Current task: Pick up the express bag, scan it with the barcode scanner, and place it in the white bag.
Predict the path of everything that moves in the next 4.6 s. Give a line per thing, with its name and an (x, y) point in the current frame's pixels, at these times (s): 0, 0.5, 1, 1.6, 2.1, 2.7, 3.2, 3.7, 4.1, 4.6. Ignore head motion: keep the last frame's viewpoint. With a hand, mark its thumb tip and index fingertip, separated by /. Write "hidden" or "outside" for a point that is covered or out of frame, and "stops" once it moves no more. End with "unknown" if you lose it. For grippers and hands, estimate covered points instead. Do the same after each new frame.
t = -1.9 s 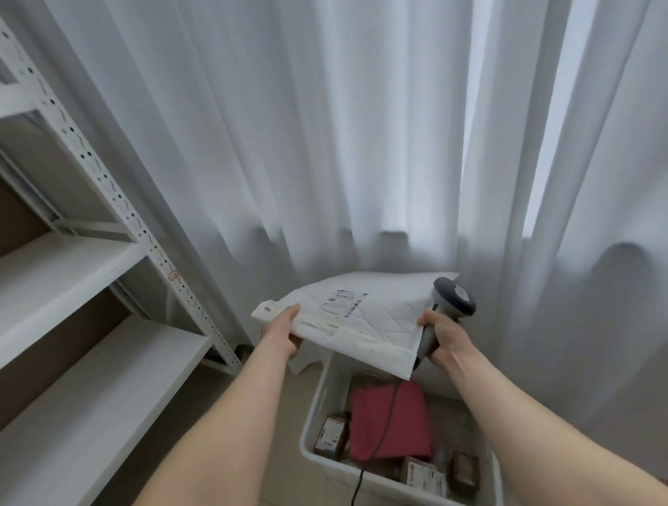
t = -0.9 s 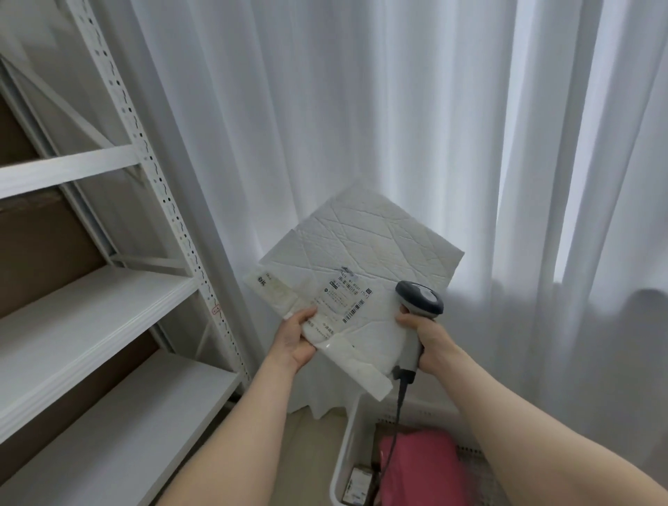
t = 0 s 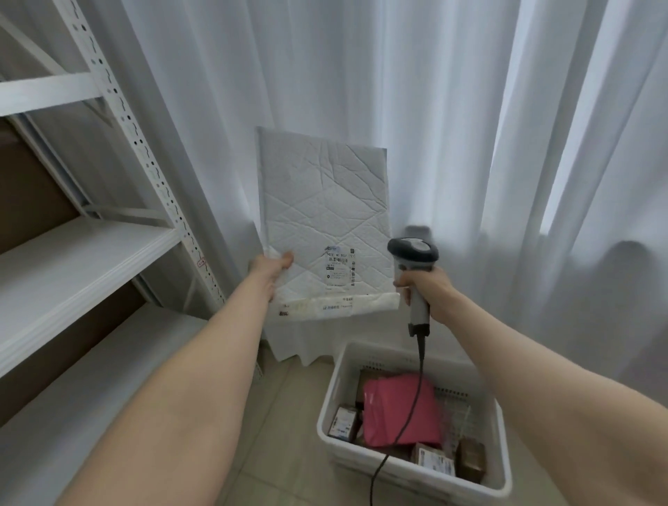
white padded mailer: (327, 224) (305, 230) (294, 233) (279, 239) (276, 241) (273, 242) (270, 288) (223, 440) outside outside
corded barcode scanner: (416, 280) (393, 285) (384, 281) (371, 283) (368, 284) (361, 284) (377, 320) (326, 446) outside outside
left hand: (297, 256)/(286, 258) (285, 258)/(276, 262) (279, 257)/(268, 261) (268, 262)/(260, 264) (266, 263)/(258, 265) (263, 266)/(256, 269) (242, 303)/(245, 299) (137, 450)/(155, 427) outside outside
right hand: (399, 285)/(398, 276) (371, 284)/(369, 282) (362, 280)/(363, 279) (349, 282)/(349, 282) (344, 282)/(344, 281) (339, 285)/(338, 284) (358, 312)/(366, 308) (304, 435)/(309, 430) outside outside

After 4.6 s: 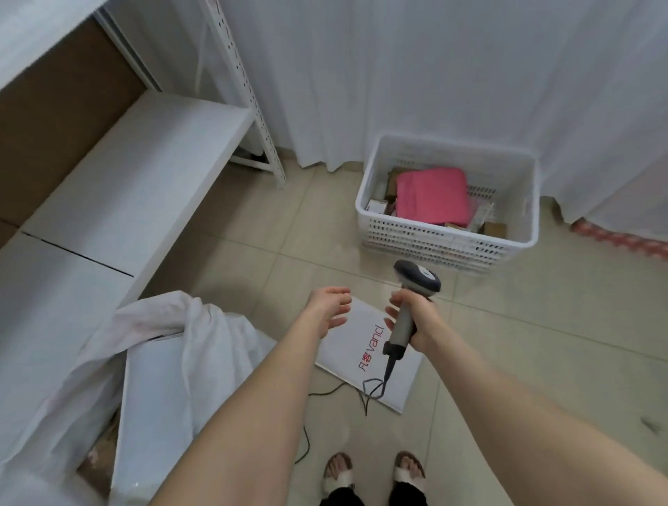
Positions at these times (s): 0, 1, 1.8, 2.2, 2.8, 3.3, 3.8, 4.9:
white padded mailer: (367, 353) (378, 352) (364, 327) (359, 307) (289, 330) outside outside (93, 452)
corded barcode scanner: (408, 306) (404, 342) (391, 334) (391, 311) (366, 261) (145, 352) (164, 424) (210, 439)
left hand: (348, 299)/(351, 292) (355, 335)/(343, 328) (333, 311)/(329, 308) (328, 300)/(334, 302) (248, 332)/(270, 297) (73, 497)/(74, 431) outside/(63, 457) (163, 473)/(187, 427)
right hand: (390, 300)/(391, 296) (394, 339)/(398, 338) (382, 330)/(382, 330) (384, 293)/(382, 303) (330, 280)/(338, 267) (116, 392)/(116, 371) (140, 426)/(148, 422) (189, 434)/(195, 431)

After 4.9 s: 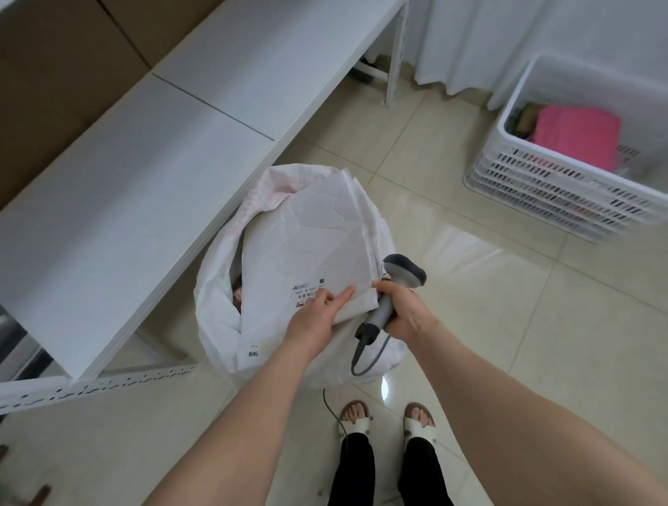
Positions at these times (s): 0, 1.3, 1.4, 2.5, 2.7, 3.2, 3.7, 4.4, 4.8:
white padded mailer: (305, 266) (337, 282) (337, 282) hidden hidden hidden hidden hidden hidden
bright pink mailer bag: (577, 137) (577, 137) (577, 137) (577, 137) (577, 137) (581, 137) (581, 137) outside outside
corded barcode scanner: (388, 295) (492, 234) (540, 207) outside outside (645, 127) (640, 125) outside outside
left hand: (323, 320)/(352, 284) (389, 215)/(395, 210) (419, 177)/(423, 173) outside (659, 46)/(640, 49) (587, 104)/(559, 96) (586, 91)/(563, 112) outside outside
right hand: (367, 286)/(370, 286) (464, 224)/(468, 222) (512, 185)/(515, 192) outside outside (643, 111)/(628, 126) (639, 109)/(625, 117) outside outside

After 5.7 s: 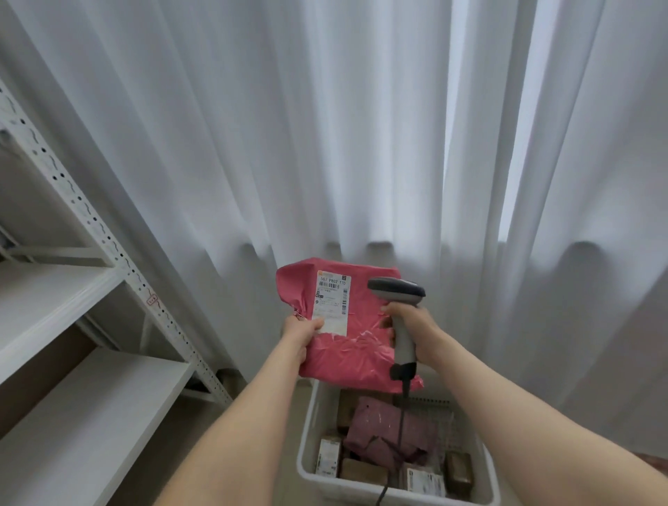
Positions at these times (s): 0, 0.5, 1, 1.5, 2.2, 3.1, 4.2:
bright pink mailer bag: (348, 323) (346, 326) (343, 328) (334, 332) (325, 331) (281, 369) outside
corded barcode scanner: (401, 320) (373, 318) (368, 320) (357, 323) (346, 319) (345, 355) outside
left hand: (324, 325)/(319, 321) (325, 329)/(322, 324) (326, 332)/(323, 327) (321, 332)/(317, 329) (312, 331)/(309, 329) (265, 349)/(256, 358) outside
right hand: (381, 317)/(380, 315) (353, 314)/(354, 314) (348, 316)/(350, 316) (338, 319)/(337, 319) (328, 316)/(328, 315) (322, 348)/(334, 341) outside

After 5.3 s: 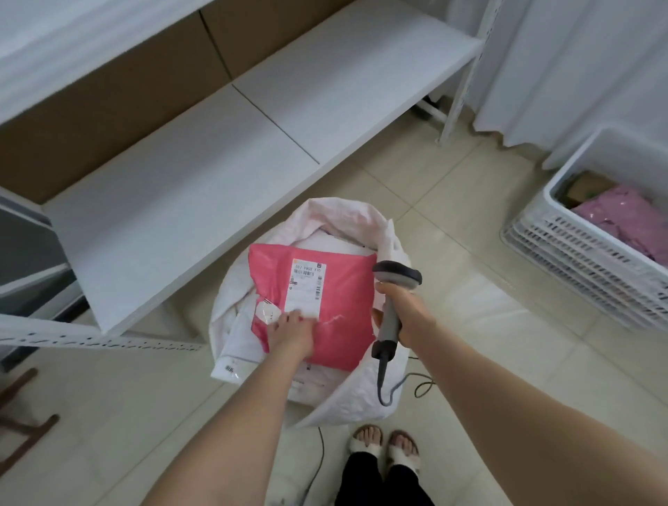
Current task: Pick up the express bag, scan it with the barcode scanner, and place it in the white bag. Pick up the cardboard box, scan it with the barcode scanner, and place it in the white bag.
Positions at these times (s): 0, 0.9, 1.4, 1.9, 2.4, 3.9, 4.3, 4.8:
bright pink mailer bag: (316, 303) (318, 267) hidden hidden hidden hidden hidden hidden
small cardboard box with blue-and-white label: (563, 207) (563, 207) (563, 207) (563, 207) (563, 207) hidden hidden (600, 189)
corded barcode scanner: (392, 305) outside outside outside outside (613, 209) (596, 220) (626, 209)
left hand: (300, 338)/(311, 309) (604, 166)/(588, 148) outside outside (667, 142)/(653, 145) (578, 212)/(558, 194) (551, 229)/(545, 219) (586, 183)/(575, 182)
right hand: (373, 290)/(381, 297) outside outside outside outside (606, 202)/(604, 209) (591, 212)/(585, 219) (616, 203)/(614, 208)

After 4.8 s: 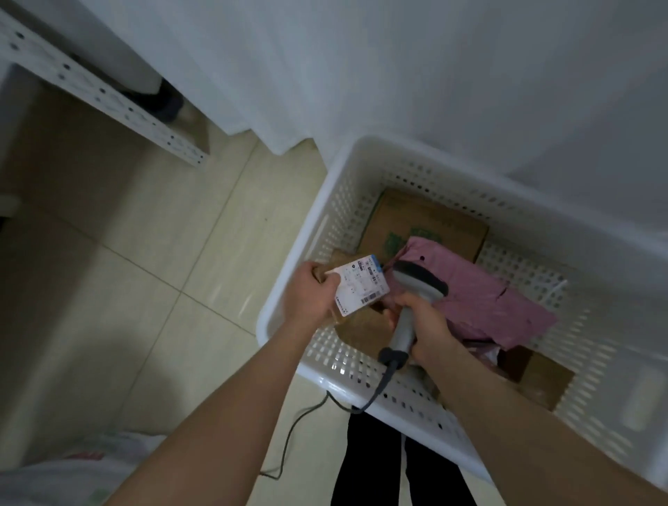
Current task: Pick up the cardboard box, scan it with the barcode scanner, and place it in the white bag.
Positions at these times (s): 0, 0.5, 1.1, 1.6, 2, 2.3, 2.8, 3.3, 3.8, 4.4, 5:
small cardboard box with blue-and-white label: (355, 286) (398, 231) hidden hidden hidden hidden hidden hidden hidden hidden hidden
corded barcode scanner: (408, 310) (532, 255) hidden hidden hidden hidden hidden hidden hidden hidden hidden
left hand: (331, 275)/(323, 265) (334, 281)/(351, 238) unknown
right hand: (391, 300)/(391, 307) (472, 193)/(474, 215) unknown

